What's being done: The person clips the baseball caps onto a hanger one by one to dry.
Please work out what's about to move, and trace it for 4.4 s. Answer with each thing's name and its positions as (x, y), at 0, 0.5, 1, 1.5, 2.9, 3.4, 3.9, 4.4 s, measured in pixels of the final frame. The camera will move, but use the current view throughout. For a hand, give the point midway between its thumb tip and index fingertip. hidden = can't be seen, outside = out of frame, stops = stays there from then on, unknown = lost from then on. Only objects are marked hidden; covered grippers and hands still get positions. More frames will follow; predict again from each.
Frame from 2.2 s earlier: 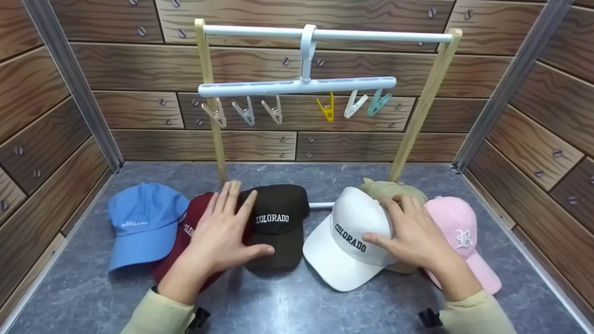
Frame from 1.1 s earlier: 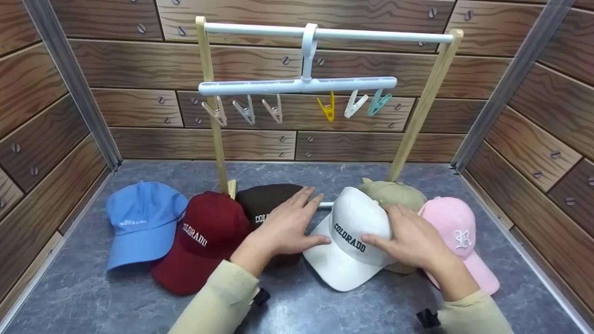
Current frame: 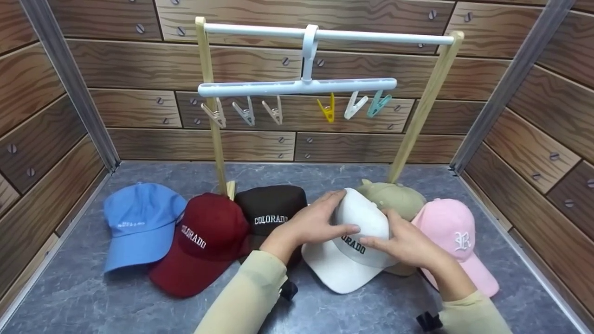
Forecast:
white Colorado baseball cap: (351, 241) (351, 241) (350, 241) (347, 246) (335, 269) (334, 269) (334, 259) (335, 247)
left hand: (358, 211) (359, 210) (359, 207) (361, 207) (338, 227) (335, 229) (337, 218) (341, 208)
right hand: (377, 226) (375, 225) (372, 223) (369, 226) (360, 236) (355, 232) (354, 222) (359, 212)

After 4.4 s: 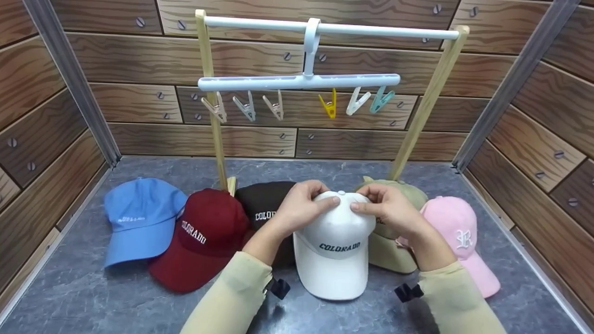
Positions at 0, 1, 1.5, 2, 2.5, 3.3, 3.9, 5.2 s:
white Colorado baseball cap: (335, 244) (335, 223) (336, 208) (337, 199) (337, 189) (337, 176) (338, 170) (339, 165)
left hand: (342, 204) (342, 184) (345, 171) (346, 164) (348, 153) (350, 141) (349, 134) (350, 129)
right hand: (359, 209) (359, 191) (362, 178) (362, 171) (364, 161) (365, 148) (365, 141) (367, 134)

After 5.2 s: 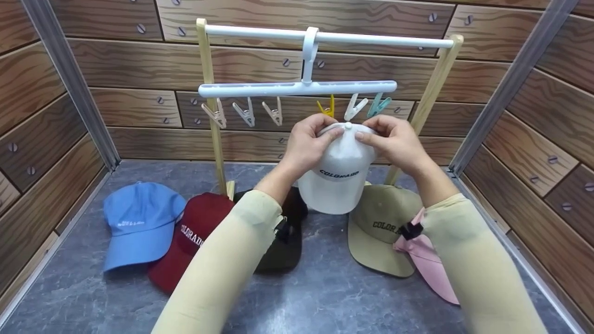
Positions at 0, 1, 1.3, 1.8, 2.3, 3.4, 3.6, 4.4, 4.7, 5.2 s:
white Colorado baseball cap: (337, 170) (334, 171) (333, 172) (332, 173) (332, 174) (331, 181) (330, 183) (328, 189) stops
teal clothespin: (378, 106) (378, 106) (379, 103) (380, 103) (380, 103) (360, 119) (352, 124) (336, 134) stops
left hand: (348, 134) (348, 136) (348, 136) (348, 139) (347, 140) (346, 146) (342, 149) (333, 153) stops
right hand: (365, 139) (380, 126) (383, 116) (384, 110) (382, 108) (370, 119) (363, 123) (346, 131) (346, 132) (348, 137)

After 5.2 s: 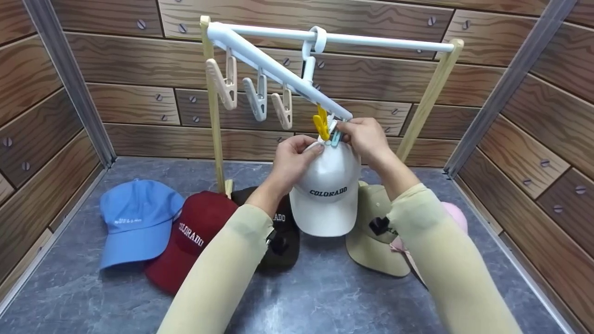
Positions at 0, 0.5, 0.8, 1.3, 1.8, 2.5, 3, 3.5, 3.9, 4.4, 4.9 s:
pale blue clip hanger: (301, 86) (302, 86) (292, 88) (285, 88) (287, 89) (296, 87) stops
teal clothespin: (336, 137) (336, 139) (340, 139) (341, 140) (343, 140) (349, 136) stops
left hand: (331, 152) (334, 148) (336, 147) (335, 144) (329, 147) (327, 157) (331, 166) (340, 176) (355, 187) (375, 205) (387, 209)
right hand: (347, 137) (350, 138) (348, 136) (349, 135) (353, 136) (363, 145) (371, 160) (379, 178) (387, 183) (392, 189) (397, 190)

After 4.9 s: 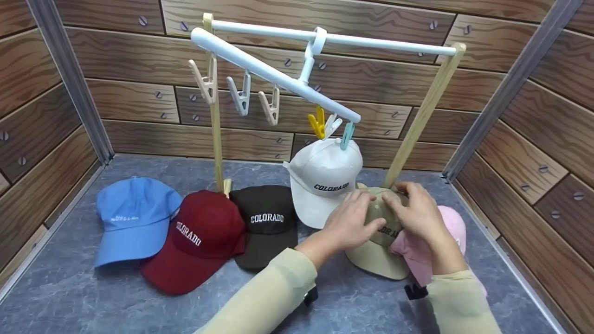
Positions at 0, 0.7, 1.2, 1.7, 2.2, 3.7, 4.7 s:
khaki Colorado baseball cap: (381, 238) (381, 238) (383, 236) (383, 236) (383, 241) (387, 236) (393, 230)
left hand: (386, 212) (384, 209) (388, 206) (386, 202) (388, 202) (396, 200) (402, 200)
right hand: (396, 193) (400, 196) (403, 196) (406, 195) (404, 194) (410, 189) (418, 188)

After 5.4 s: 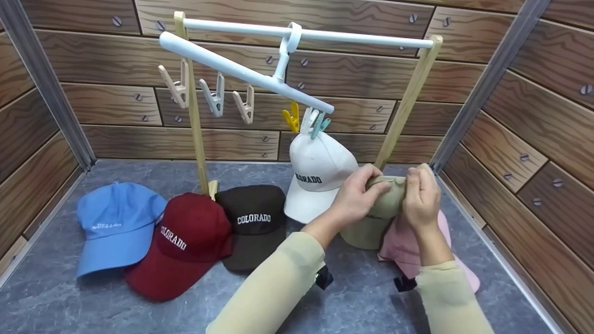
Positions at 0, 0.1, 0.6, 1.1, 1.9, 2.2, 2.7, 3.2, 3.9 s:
khaki Colorado baseball cap: (379, 215) (381, 211) (390, 206) (406, 198) (421, 196) (419, 200) (407, 205) (383, 214) (349, 227)
left hand: (392, 187) (393, 187) (401, 185) (411, 184) (429, 184) (428, 186) (413, 186) (392, 187) (360, 190)
right hand: (417, 182) (418, 182) (426, 178) (442, 179) (465, 185) (467, 184) (446, 181) (424, 181) (389, 188)

